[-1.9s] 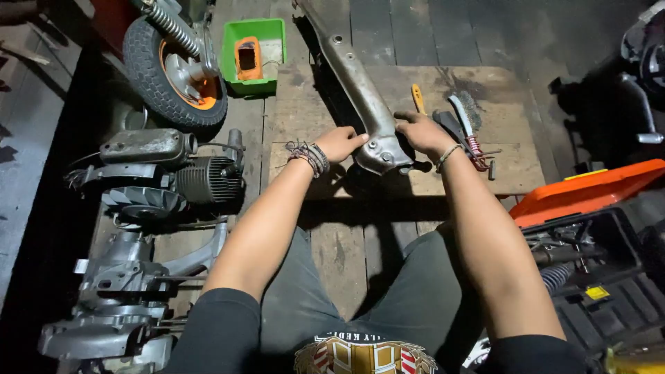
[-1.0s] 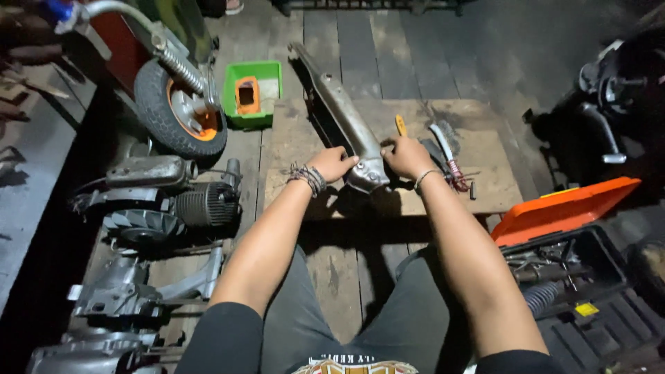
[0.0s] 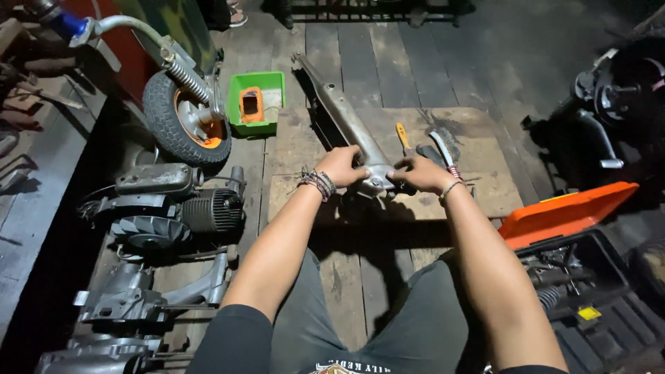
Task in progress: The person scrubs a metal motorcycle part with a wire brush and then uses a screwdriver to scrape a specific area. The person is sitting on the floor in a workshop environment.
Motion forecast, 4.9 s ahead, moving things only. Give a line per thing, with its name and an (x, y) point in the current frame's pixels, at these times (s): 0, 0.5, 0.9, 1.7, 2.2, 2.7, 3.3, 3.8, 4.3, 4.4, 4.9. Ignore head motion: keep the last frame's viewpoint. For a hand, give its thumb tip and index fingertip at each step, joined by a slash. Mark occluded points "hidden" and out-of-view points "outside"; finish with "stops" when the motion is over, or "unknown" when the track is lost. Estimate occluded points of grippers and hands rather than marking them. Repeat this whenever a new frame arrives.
left hand: (368, 172)/(360, 163) (365, 164)/(356, 158) (367, 167)/(349, 150) (366, 164)/(362, 150) (368, 172)/(362, 160) (353, 165)/(339, 148) (350, 159)/(336, 148) (370, 163)/(354, 155) (369, 158)/(354, 151) (370, 163)/(351, 151) (369, 163)/(357, 159)
right hand: (387, 174)/(399, 168) (381, 140)/(392, 137) (372, 149)/(386, 150) (380, 164)/(389, 162) (382, 163)/(392, 159) (379, 156)/(389, 158) (364, 156)/(382, 152) (372, 150)/(384, 151) (370, 156)/(388, 160) (374, 149)/(386, 152) (372, 151)/(385, 153)

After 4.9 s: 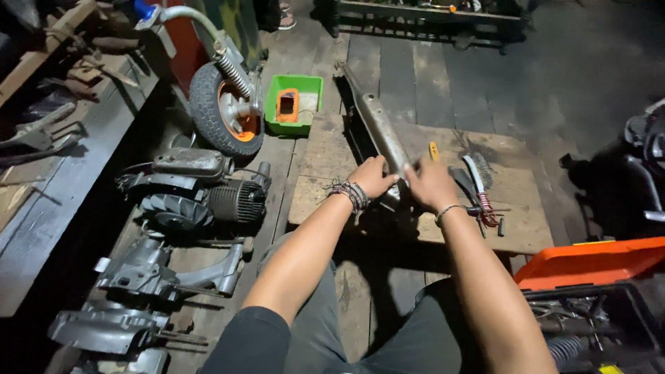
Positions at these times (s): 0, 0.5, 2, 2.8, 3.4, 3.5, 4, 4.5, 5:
left hand: (397, 176)/(386, 171) (398, 177)/(384, 171) (398, 177)/(386, 171) (398, 178)/(386, 165) (410, 174)/(398, 158) (414, 183)/(405, 168) (417, 192)/(413, 169) (411, 194)/(413, 165) (401, 204)/(403, 178)
right hand: (402, 165)/(414, 169) (402, 175)/(415, 176) (403, 172)/(414, 176) (403, 169)/(413, 173) (408, 192)/(421, 187) (411, 192)/(424, 183) (422, 201)/(430, 194) (425, 208)/(431, 203) (428, 193)/(438, 177)

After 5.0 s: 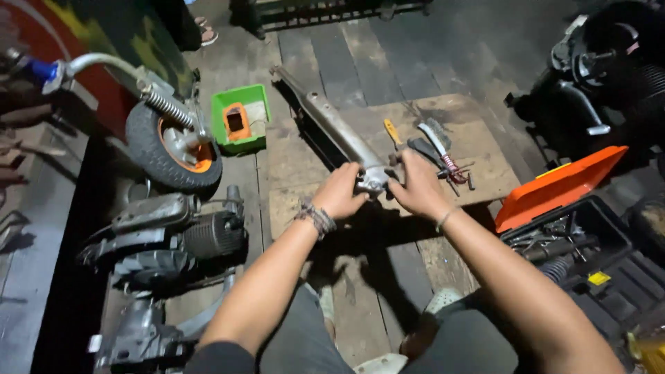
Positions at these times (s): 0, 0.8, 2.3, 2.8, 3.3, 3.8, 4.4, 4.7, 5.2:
black-handled screwdriver: (450, 172) (450, 172) (450, 172) (450, 172) (436, 178) (410, 160) (404, 158) (404, 157) (382, 182)
left hand: (366, 198)/(362, 173) (358, 206)/(352, 179) (365, 179)/(361, 164) (362, 164)/(354, 154) (330, 165)/(323, 156) (343, 170)/(338, 158) (348, 174)/(345, 161) (365, 185)/(360, 175) (368, 183)/(368, 189)
right hand: (388, 181)/(393, 164) (380, 203)/(387, 170) (387, 175)/(396, 165) (451, 189)/(461, 177) (425, 177)/(424, 178) (416, 166)/(416, 161) (428, 148)/(436, 144) (435, 142)/(442, 137) (393, 194)/(390, 182)

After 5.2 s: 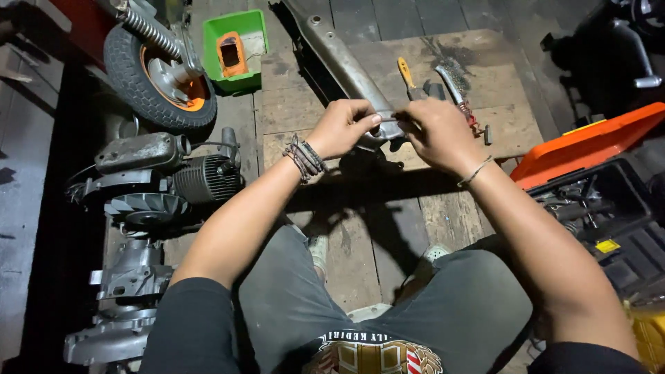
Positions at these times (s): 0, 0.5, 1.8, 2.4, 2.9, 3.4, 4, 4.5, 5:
black-handled screwdriver: (395, 118) (408, 123) (392, 98) (380, 105) (385, 109) (381, 111) (380, 112) (384, 114) (386, 115)
left hand: (378, 119)/(377, 125) (364, 143)/(369, 114) (371, 139)/(369, 122) stops
right hand: (406, 134)/(404, 120) (430, 143)/(419, 131) (413, 138)/(408, 136) (414, 140)/(416, 144) (412, 140)/(408, 144) (410, 140)/(397, 137) stops

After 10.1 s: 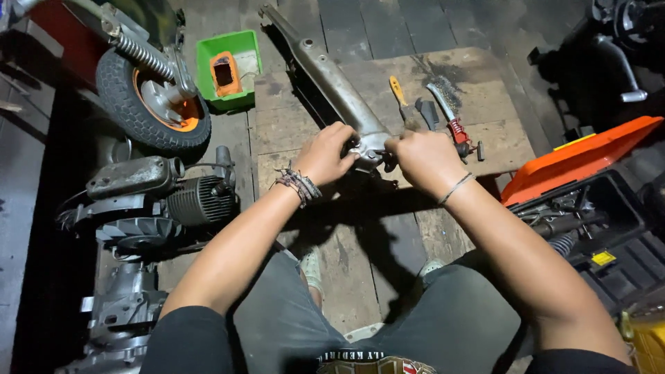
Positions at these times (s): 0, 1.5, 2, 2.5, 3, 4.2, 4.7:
left hand: (355, 158)/(355, 142) (355, 159)/(351, 143) (355, 159)/(351, 143) (355, 161)/(352, 144) (356, 161)/(352, 143) (357, 160)/(363, 137) (358, 160)/(368, 131)
right hand: (404, 151)/(398, 152) (402, 138)/(394, 138) (402, 142)/(395, 140) (404, 147)/(398, 139) (408, 146)/(401, 140) (403, 164)/(406, 166) (403, 162)/(407, 163)

